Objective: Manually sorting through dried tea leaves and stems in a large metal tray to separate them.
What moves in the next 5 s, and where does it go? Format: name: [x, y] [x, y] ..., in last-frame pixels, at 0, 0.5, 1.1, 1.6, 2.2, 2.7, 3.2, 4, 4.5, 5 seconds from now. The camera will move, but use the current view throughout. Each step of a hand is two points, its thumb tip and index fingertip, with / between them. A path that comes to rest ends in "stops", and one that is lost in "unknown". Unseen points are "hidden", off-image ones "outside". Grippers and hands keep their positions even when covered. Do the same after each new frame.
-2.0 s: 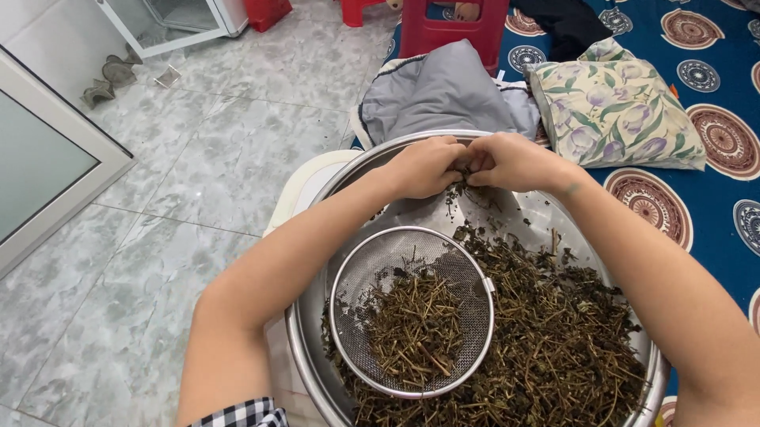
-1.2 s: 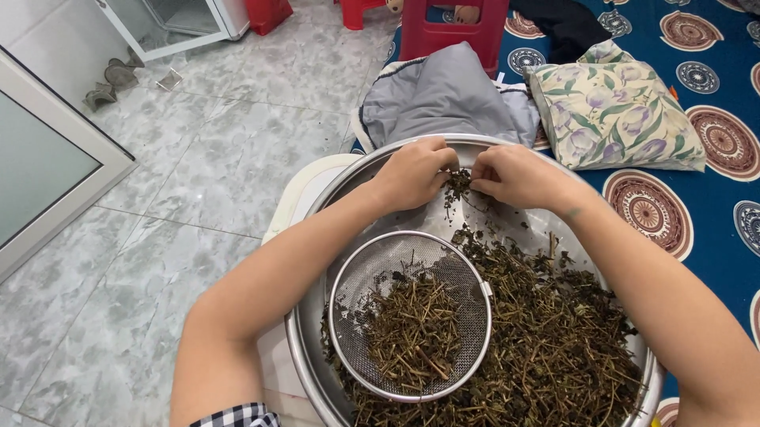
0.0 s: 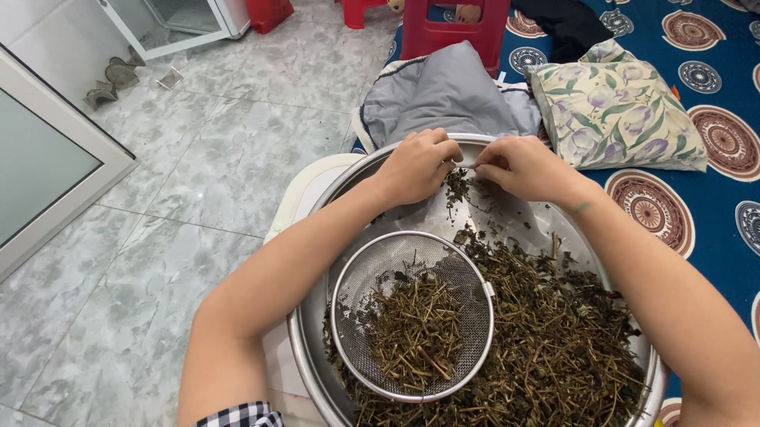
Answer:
right hand: [480, 169]/[479, 165] [482, 185]/[486, 185] [481, 161]/[487, 166] [502, 122]/[491, 139] [472, 185]/[469, 181] [495, 140]/[500, 146] [472, 188]/[471, 177] [517, 146]/[504, 146] [480, 199]/[477, 201] [523, 121]/[524, 137]

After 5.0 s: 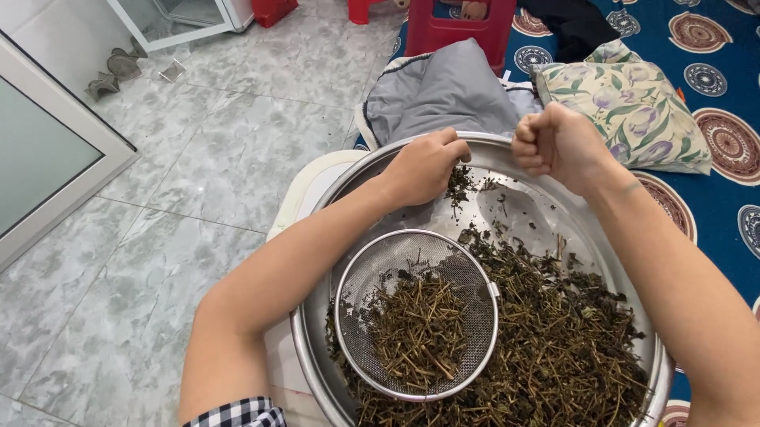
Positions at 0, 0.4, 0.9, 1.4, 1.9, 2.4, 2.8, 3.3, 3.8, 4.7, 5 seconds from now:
left hand: [458, 160]/[460, 159] [456, 159]/[461, 159] [454, 157]/[462, 159] [446, 162]/[465, 155] [457, 158]/[460, 158] [456, 155]/[461, 157] [452, 153]/[456, 156] [453, 150]/[458, 153] [448, 146]/[453, 147] [458, 182]/[456, 166] [446, 174]/[448, 166]
right hand: [530, 120]/[531, 136] [496, 189]/[484, 167] [476, 180]/[493, 173] [523, 140]/[532, 147] [494, 184]/[494, 180] [512, 143]/[515, 150] [462, 213]/[449, 198] [467, 170]/[468, 175] [453, 202]/[444, 181] [512, 147]/[506, 148] [476, 181]/[461, 175]

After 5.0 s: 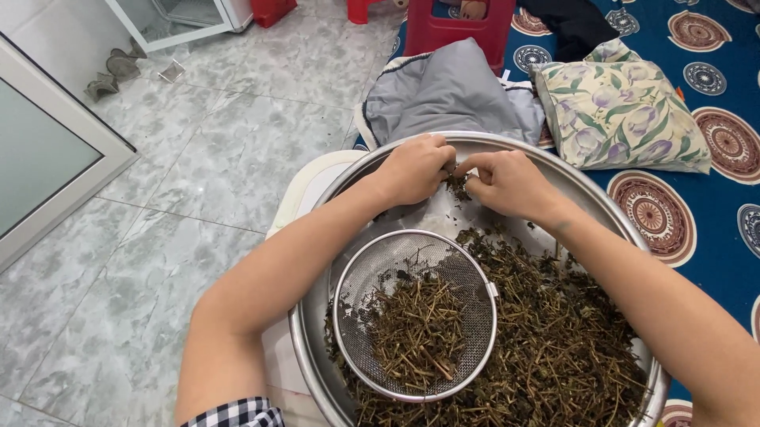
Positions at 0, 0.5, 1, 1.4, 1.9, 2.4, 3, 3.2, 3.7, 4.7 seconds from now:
left hand: [444, 174]/[446, 166] [449, 163]/[456, 159] [450, 147]/[456, 144] stops
right hand: [473, 181]/[458, 175] [479, 173]/[473, 171] [475, 181]/[468, 181] [479, 182]/[469, 180] [483, 179]/[477, 180] [480, 190]/[475, 184] [483, 161]/[478, 165] [514, 133]/[504, 151] [474, 189]/[472, 181] [464, 176]/[461, 170]

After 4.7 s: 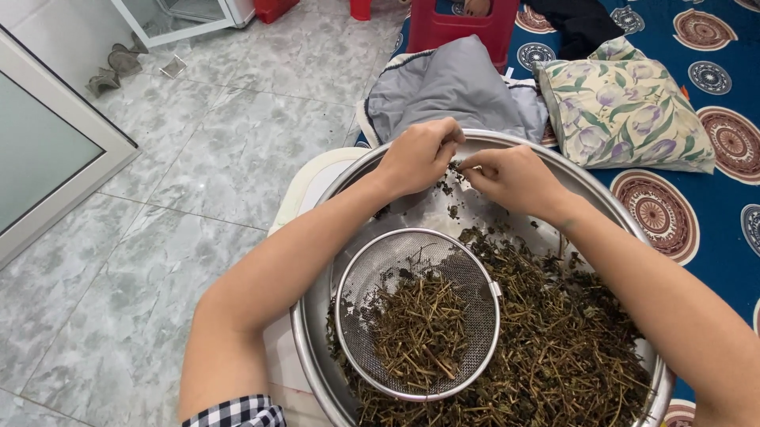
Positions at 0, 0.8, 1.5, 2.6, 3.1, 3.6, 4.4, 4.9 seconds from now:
small clump of dried tea leaves: [452, 174] [456, 174] [455, 177] [468, 172] [454, 176] [484, 172] [443, 170] [453, 172]
left hand: [454, 144]/[458, 141] [454, 144]/[458, 141] [452, 143]/[457, 141] [455, 142]/[459, 141] [452, 140]/[458, 141] [469, 174]/[469, 167] [444, 138]/[451, 132] [442, 147]/[447, 143]
right hand: [468, 174]/[464, 168] [476, 183]/[462, 184] [470, 189]/[461, 187] [509, 146]/[501, 150] [465, 182]/[465, 185] [522, 129]/[524, 137] [469, 180]/[456, 175] [479, 173]/[453, 160]

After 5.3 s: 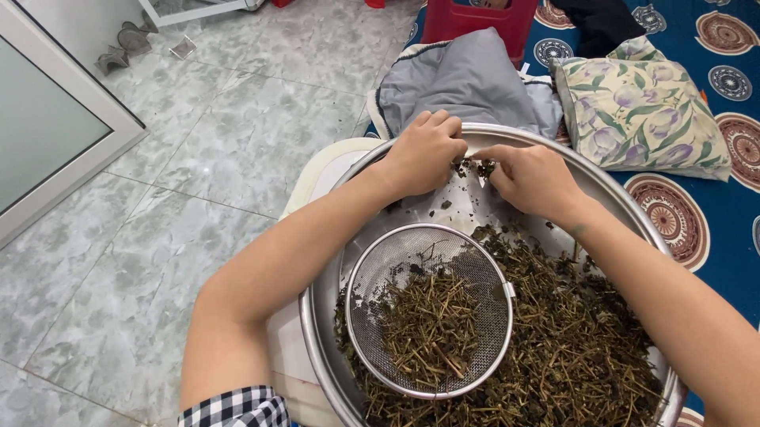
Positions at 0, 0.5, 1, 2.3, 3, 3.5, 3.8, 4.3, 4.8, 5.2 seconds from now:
small clump of dried tea leaves: [475, 168] [474, 171] [458, 171] [465, 175] [474, 172] [495, 174] [494, 170] [488, 169] [488, 166] [482, 176]
left hand: [451, 155]/[452, 161] [450, 152]/[459, 166] [445, 149]/[454, 162] [448, 149]/[459, 160] [450, 152]/[461, 159] [483, 189]/[500, 188] [481, 173]/[484, 180] [464, 174]/[470, 197] [447, 149]/[459, 161] [447, 148]/[460, 161]
right hand: [499, 168]/[478, 154] [500, 169]/[486, 169] [479, 177]/[475, 174] [493, 173]/[483, 171] [491, 159]/[489, 156] [555, 112]/[550, 127] [505, 154]/[501, 153] [507, 179]/[499, 177] [484, 193]/[483, 188] [483, 172]/[484, 167]

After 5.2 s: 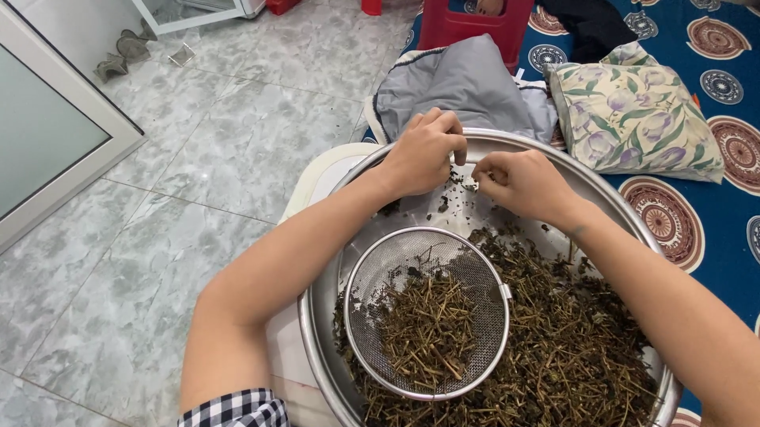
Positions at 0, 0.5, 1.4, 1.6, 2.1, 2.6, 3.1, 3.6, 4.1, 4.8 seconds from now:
left hand: [443, 153]/[456, 165] [442, 158]/[451, 162] [461, 161]/[457, 157] [453, 150]/[446, 157] [455, 168]/[454, 161] [464, 171]/[465, 175] [462, 171]/[474, 171] [445, 163]/[473, 169] [447, 157]/[468, 166] [450, 166]/[467, 183]
right hand: [478, 176]/[480, 171] [475, 185]/[477, 184] [493, 168]/[488, 157] [495, 175]/[486, 169] [492, 184]/[483, 180] [511, 178]/[500, 177] [498, 189]/[482, 184] [506, 177]/[493, 166] [497, 184]/[484, 180] [507, 175]/[501, 172]

